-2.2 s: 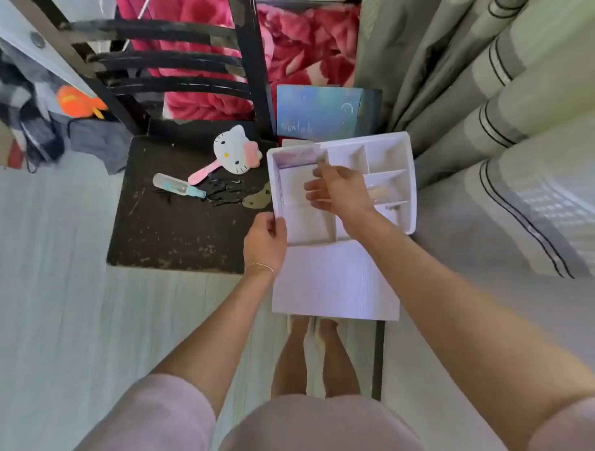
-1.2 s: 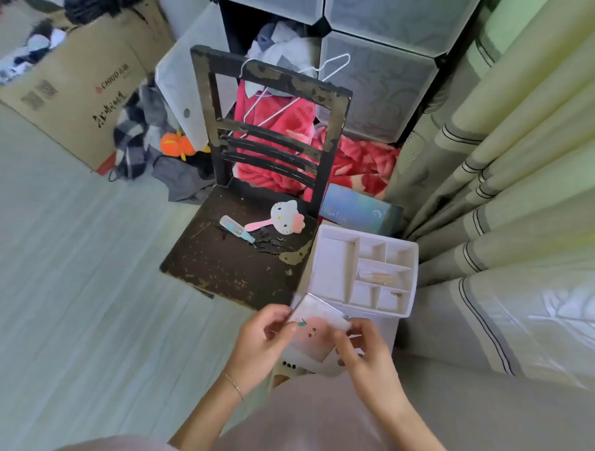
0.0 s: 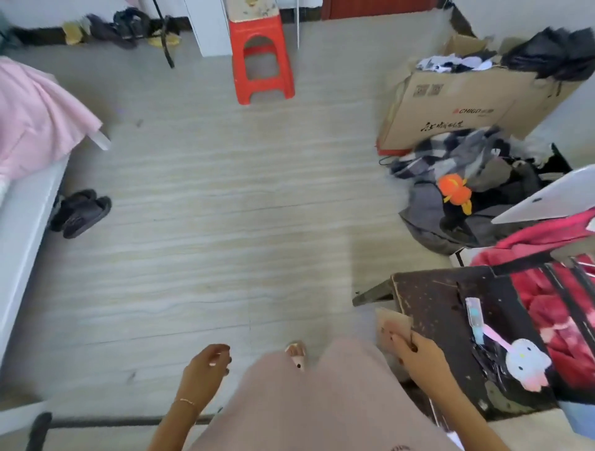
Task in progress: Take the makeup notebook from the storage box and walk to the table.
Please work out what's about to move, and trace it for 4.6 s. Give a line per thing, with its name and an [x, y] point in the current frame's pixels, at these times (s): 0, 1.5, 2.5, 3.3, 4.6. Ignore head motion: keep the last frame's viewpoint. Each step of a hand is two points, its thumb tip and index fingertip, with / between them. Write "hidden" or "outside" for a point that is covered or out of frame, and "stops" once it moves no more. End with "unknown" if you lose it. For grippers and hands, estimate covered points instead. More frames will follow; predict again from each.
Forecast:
small pink makeup notebook: [393, 330] [231, 57] outside outside outside
left hand: [224, 353]/[232, 351] [135, 95]/[141, 96] [95, 8]/[100, 10] outside outside
right hand: [393, 336]/[395, 352] [232, 60]/[229, 60] outside outside outside

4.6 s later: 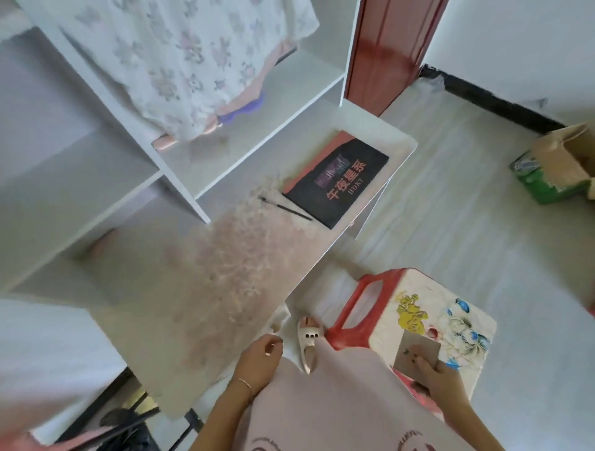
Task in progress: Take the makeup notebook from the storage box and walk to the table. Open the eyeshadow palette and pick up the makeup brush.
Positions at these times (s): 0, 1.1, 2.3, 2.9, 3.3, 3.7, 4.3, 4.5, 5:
small pink makeup notebook: [416, 356] [307, 200] [329, 203] [299, 217] [275, 226] [256, 240] [282, 217] [275, 220] [253, 233]
black eyeshadow palette: [337, 178] [337, 178] [337, 178] [337, 178] [337, 178] [337, 178] [341, 174] [347, 172] [343, 164]
left hand: [279, 345]/[287, 344] [220, 293]/[206, 293] [272, 237]/[247, 236] [308, 229]/[295, 219] [266, 228]/[274, 232] [255, 233]/[228, 237] [302, 213]/[288, 202] [297, 222]/[280, 212] [282, 204]/[266, 196]
right hand: [416, 361]/[415, 372] [303, 192]/[305, 197] [338, 194]/[341, 182] [313, 187]/[307, 193] [311, 211]/[312, 208] [328, 209]/[311, 197] [345, 211]/[326, 190] [343, 200]/[329, 188] [313, 139]/[312, 140]

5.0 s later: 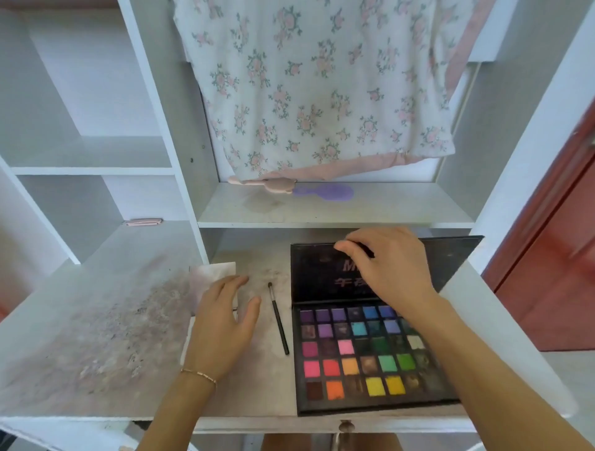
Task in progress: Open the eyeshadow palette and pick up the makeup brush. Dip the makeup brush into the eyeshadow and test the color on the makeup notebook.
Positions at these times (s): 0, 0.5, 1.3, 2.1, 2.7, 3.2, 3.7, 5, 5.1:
small pink makeup notebook: [210, 302] [213, 311] [213, 311] [213, 311] [212, 311] [214, 313] [231, 314] [278, 313] [278, 313]
black eyeshadow palette: [377, 316] [374, 314] [383, 335] [367, 303] [371, 295] stops
thin black makeup brush: [279, 319] [279, 319] [279, 319] [279, 319] [279, 319] [272, 304] [365, 301] [348, 276] [343, 277]
left hand: [258, 295]/[252, 273] [296, 255]/[307, 250] [321, 274]/[314, 247] [329, 276]/[328, 260] [215, 317]/[209, 306] [216, 340]/[197, 317] [241, 342]/[215, 314] [257, 287]/[262, 295] [257, 288]/[262, 294]
right hand: [337, 241]/[344, 248] [356, 238]/[348, 216] [361, 313]/[356, 282] [351, 274]/[344, 261] [276, 294]/[282, 294] [269, 288]/[274, 297] [360, 282]/[347, 276] [327, 281]/[328, 284] [323, 281]/[325, 286]

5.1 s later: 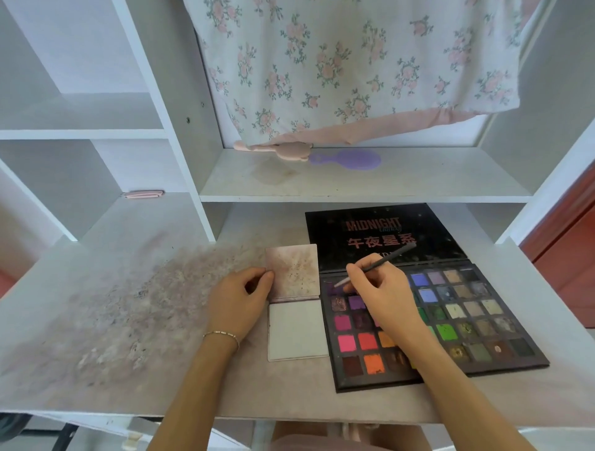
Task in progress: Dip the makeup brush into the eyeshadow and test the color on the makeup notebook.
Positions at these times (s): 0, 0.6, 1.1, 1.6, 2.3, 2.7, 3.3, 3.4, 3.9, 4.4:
thin black makeup brush: [376, 265] [371, 268] [344, 268] [305, 284] [304, 288] [303, 287] [309, 281] [316, 278] [390, 261] [388, 269]
right hand: [346, 265]/[349, 271] [343, 268]/[341, 276] [318, 272]/[319, 273] [292, 286]/[289, 289] [289, 290]/[286, 292] [290, 290]/[286, 293] [296, 282]/[291, 283] [304, 276]/[298, 277] [371, 260]/[363, 257] [369, 271]/[363, 277]

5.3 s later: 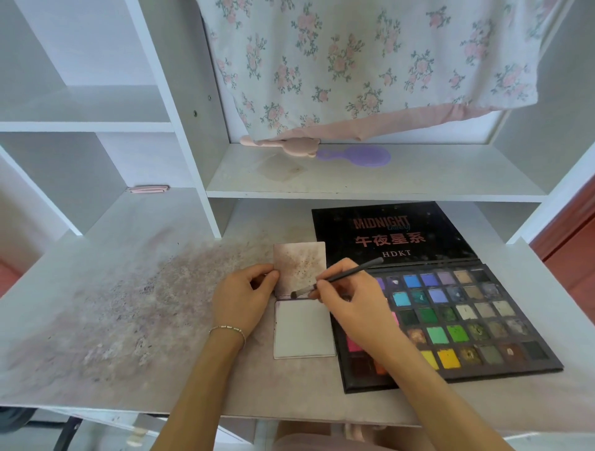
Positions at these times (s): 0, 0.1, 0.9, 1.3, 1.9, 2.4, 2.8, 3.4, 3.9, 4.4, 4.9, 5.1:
thin black makeup brush: [337, 277] [327, 283] [322, 286] [322, 288] [323, 288] [336, 275] [399, 261] [423, 281] [426, 280] [407, 276] [333, 283] [332, 284]
right hand: [315, 281]/[316, 280] [306, 286]/[308, 286] [302, 288]/[301, 289] [302, 290]/[302, 291] [302, 289]/[301, 291] [315, 276]/[311, 273] [377, 259]/[367, 255] [395, 277]/[391, 277] [399, 278]/[397, 283] [382, 275]/[377, 275] [311, 286]/[313, 288] [310, 286]/[312, 288]

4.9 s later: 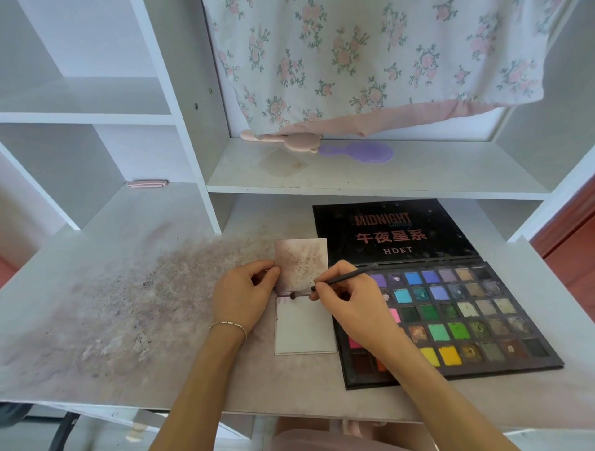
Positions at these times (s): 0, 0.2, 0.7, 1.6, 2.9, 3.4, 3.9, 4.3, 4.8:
thin black makeup brush: [335, 280] [334, 281] [332, 281] [330, 283] [443, 261] [439, 262] [445, 260] [352, 277] [338, 285]
right hand: [313, 282]/[314, 284] [311, 283]/[313, 284] [310, 284]/[312, 285] [310, 285]/[311, 286] [415, 262]/[410, 266] [410, 264]/[408, 272] [415, 261]/[413, 264] [327, 282]/[326, 284] [314, 286]/[314, 289]

